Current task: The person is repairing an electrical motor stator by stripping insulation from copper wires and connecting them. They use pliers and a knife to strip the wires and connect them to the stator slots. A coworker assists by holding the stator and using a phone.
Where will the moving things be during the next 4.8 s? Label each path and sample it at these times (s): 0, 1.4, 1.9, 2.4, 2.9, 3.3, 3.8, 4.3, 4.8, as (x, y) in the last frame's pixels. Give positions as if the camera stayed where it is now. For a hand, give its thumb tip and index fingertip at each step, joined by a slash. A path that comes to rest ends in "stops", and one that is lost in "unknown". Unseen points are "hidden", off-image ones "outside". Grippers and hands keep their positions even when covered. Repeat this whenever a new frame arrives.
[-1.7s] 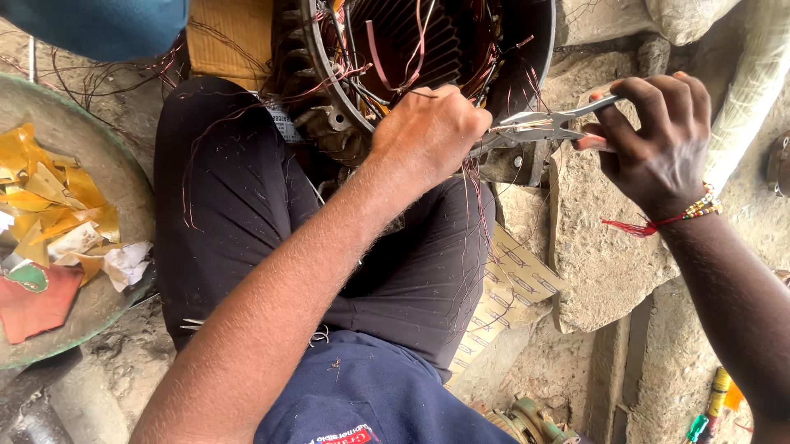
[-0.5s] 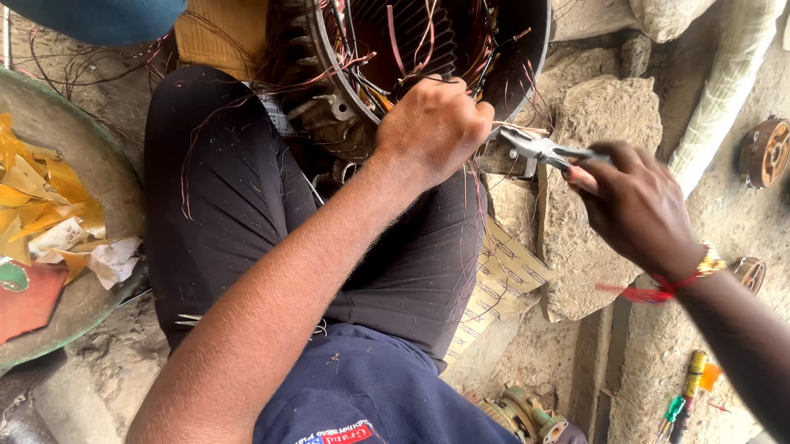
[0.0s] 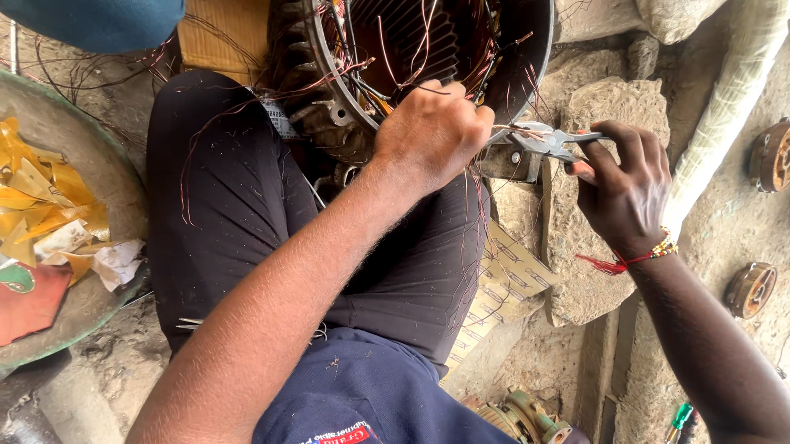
metal pliers with reddish grip: (559, 144) (534, 201) (548, 171) (552, 167) (518, 219) (479, 292) (488, 317) (482, 308) (406, 278)
twisted copper wire lead: (504, 127) (498, 139) (503, 133) (497, 132) (519, 125) (531, 139) (505, 146) (496, 140) (506, 129)
left hand: (456, 115)/(455, 134) (467, 104)/(459, 130) (467, 108)/(460, 128) (467, 103)/(457, 127) (488, 112)/(488, 114) (506, 137)/(519, 124) (490, 144)/(490, 136) (489, 132)/(482, 127) (489, 131)/(490, 122)
right hand: (572, 160)/(587, 152) (552, 245)/(544, 260) (551, 193)/(560, 177) (570, 191)/(581, 200) (524, 262)/(487, 258) (489, 278)/(463, 260) (494, 305)/(465, 286) (451, 311)/(445, 293) (392, 298)/(383, 293)

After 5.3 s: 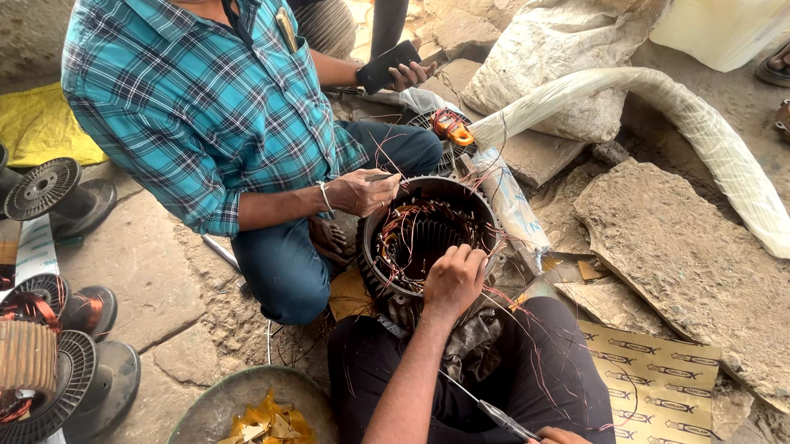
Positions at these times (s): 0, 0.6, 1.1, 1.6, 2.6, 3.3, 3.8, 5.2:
metal pliers with reddish grip: (512, 424) (519, 404) stops
right hand: (518, 425)/(526, 423) (521, 408)/(532, 425) (526, 422)/(528, 425) (525, 424)/(526, 428) outside/(534, 440) outside/(538, 442) outside/(537, 443) outside/(532, 440)

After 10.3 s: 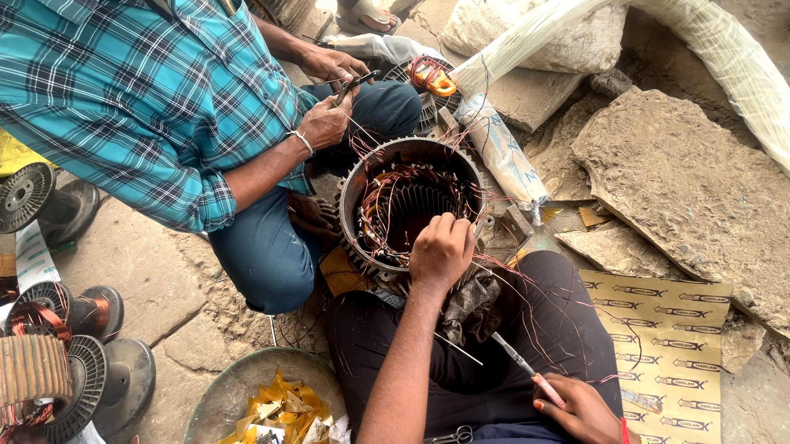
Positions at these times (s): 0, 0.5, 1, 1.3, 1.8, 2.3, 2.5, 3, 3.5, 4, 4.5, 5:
metal pliers with reddish grip: (522, 364) (523, 362) (523, 361) (523, 360) (523, 361) (525, 362) (527, 357) (524, 350) (520, 343) (525, 354) (541, 339) (518, 234)
twisted copper wire lead: (478, 218) (477, 216) (477, 215) (478, 214) (476, 215) (479, 217) (480, 212) (474, 204) (472, 201) (473, 207) (469, 205) (473, 188)
left hand: (471, 224)/(463, 226) (470, 223)/(462, 226) (470, 222)/(462, 227) (470, 221)/(462, 226) (470, 222)/(462, 226) (470, 222)/(463, 227) (472, 219)/(465, 225) (467, 212)/(462, 216) (464, 211)/(458, 212) (457, 219)/(459, 212) (456, 213)/(456, 208) (462, 201)/(462, 200)

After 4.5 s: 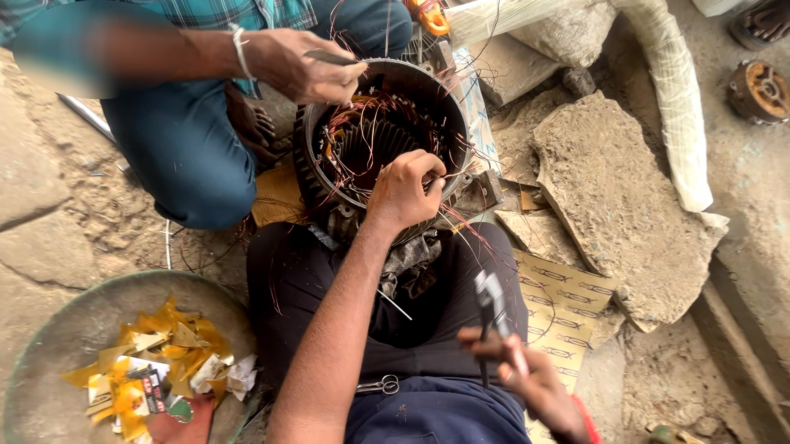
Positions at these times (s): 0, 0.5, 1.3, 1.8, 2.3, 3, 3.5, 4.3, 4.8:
metal pliers with reddish grip: (496, 323) (491, 216) (461, 186) (454, 189) (452, 178) (441, 184) (448, 187) (451, 212) (447, 204)
twisted copper wire lead: (452, 175) (455, 158) (449, 161) (441, 166) (444, 157) hidden hidden hidden hidden
left hand: (436, 180)/(437, 175) (441, 169)/(439, 168) (439, 170)/(436, 171) (431, 175)/(428, 174) (432, 170)/(430, 164) (425, 178)/(424, 170) (428, 159)/(425, 143) (445, 182)/(441, 181) (439, 177)/(439, 178)
right hand: (500, 368)/(475, 352) (493, 246)/(488, 239) (459, 220)/(472, 225) (453, 218)/(465, 222) (453, 211)/(467, 220) (450, 205)/(456, 216) (457, 203)/(467, 217) (459, 231)/(465, 238) (456, 226)/(465, 237)

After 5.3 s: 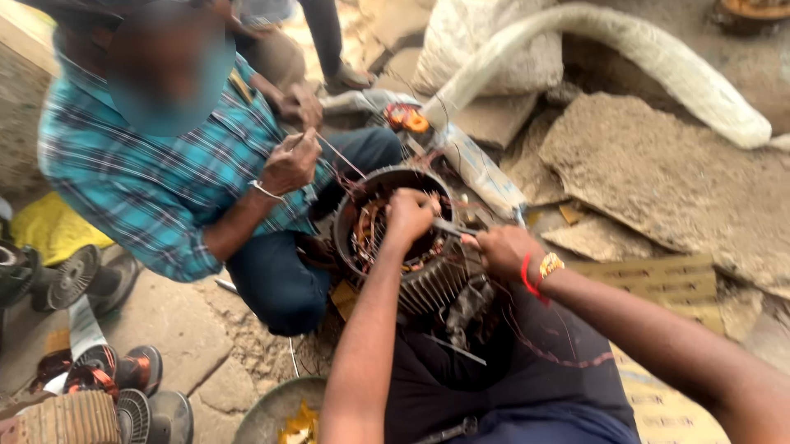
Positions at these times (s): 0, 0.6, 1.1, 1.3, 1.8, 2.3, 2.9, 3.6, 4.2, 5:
metal pliers with reddish grip: (456, 231) (453, 203) (560, 282) (566, 272) (600, 292) (602, 278) (541, 228) (470, 198) (460, 199) (486, 205)
short copper wire offcuts: hidden (380, 249) (304, 371) (289, 357) hidden hidden hidden hidden hidden hidden
left hand: (438, 201)/(431, 200) (395, 256)/(402, 254) (313, 370)/(321, 369) (296, 356)/(298, 357) (311, 326)/(306, 327) (304, 331)/(300, 336) (370, 340)/(365, 327) (416, 245)/(421, 239) (416, 241)/(420, 240) (417, 239)/(421, 246)
right hand: (469, 244)/(483, 248) (469, 231)/(467, 229) (554, 313)/(561, 328) (564, 314)/(567, 319) (570, 307)/(572, 309) (592, 309)/(593, 306) (548, 242)/(552, 233) (482, 197)/(487, 178) (471, 192)/(459, 173) (514, 213)/(515, 210)

